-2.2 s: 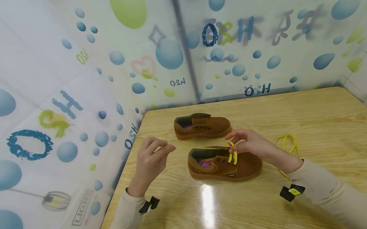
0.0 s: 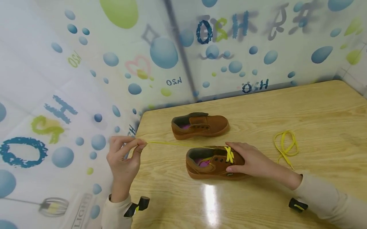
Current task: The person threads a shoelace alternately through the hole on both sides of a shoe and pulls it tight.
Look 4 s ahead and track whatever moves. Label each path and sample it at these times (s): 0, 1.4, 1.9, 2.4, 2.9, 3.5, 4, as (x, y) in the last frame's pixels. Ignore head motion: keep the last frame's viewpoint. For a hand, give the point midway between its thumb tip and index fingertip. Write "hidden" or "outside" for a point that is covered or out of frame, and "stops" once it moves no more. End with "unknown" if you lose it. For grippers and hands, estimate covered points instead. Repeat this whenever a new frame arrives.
yellow shoelace: (226, 152) (202, 168) (222, 159) (220, 161) (227, 147) (224, 151) (226, 149)
brown suede shoe: (222, 164) (219, 171) (219, 171) (222, 167) stops
left hand: (141, 141) (185, 183) (197, 152) (213, 155) stops
right hand: (223, 155) (203, 164) (218, 152) (220, 149) (231, 119) (217, 153) (217, 159)

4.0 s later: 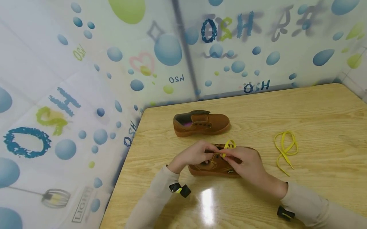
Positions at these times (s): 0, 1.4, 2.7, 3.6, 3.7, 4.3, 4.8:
yellow shoelace: (228, 146) (220, 153) (220, 152) (225, 153) stops
left hand: (215, 155) (202, 147) (173, 135) (169, 131) (167, 130) (153, 135) (166, 135)

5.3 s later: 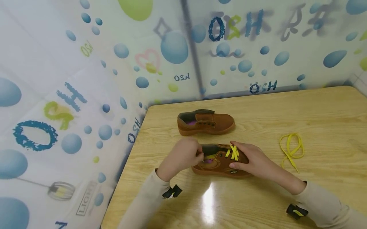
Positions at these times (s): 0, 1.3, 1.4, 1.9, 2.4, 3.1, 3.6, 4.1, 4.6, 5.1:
left hand: (196, 154) (207, 156) (207, 155) (206, 153) (199, 141) (211, 132) (221, 157) (209, 159) (210, 153) (209, 135)
right hand: (227, 152) (227, 153) (228, 153) (227, 153) (226, 151) (215, 138) (218, 126) (213, 127) (209, 132) (196, 146)

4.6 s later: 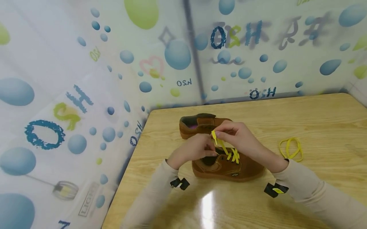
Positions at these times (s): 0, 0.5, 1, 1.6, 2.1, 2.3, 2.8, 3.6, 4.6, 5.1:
yellow shoelace: (228, 152) (231, 159) (227, 152) (230, 151) (231, 150) (230, 150) (230, 148) stops
left hand: (212, 155) (211, 137) (216, 135) (210, 151) (208, 158) (218, 153) (222, 157) (224, 145) (220, 151) (218, 149)
right hand: (211, 134) (198, 148) (218, 142) (227, 126) (232, 122) (232, 120) (231, 110) (226, 111) (231, 108) (235, 110)

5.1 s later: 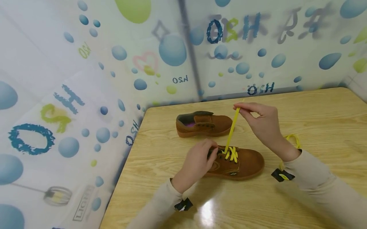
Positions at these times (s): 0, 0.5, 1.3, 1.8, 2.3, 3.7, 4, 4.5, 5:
left hand: (216, 149) (210, 157) (219, 148) (212, 148) (220, 150) (218, 151) (220, 150) (207, 154) (196, 157)
right hand: (233, 108) (232, 110) (223, 137) (217, 143) stops

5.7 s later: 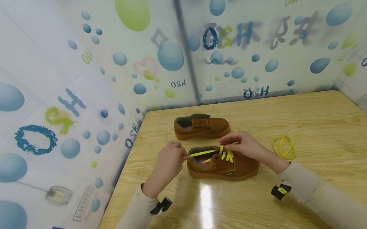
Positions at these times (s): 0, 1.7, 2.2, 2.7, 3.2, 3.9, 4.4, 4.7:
right hand: (219, 144) (221, 155) stops

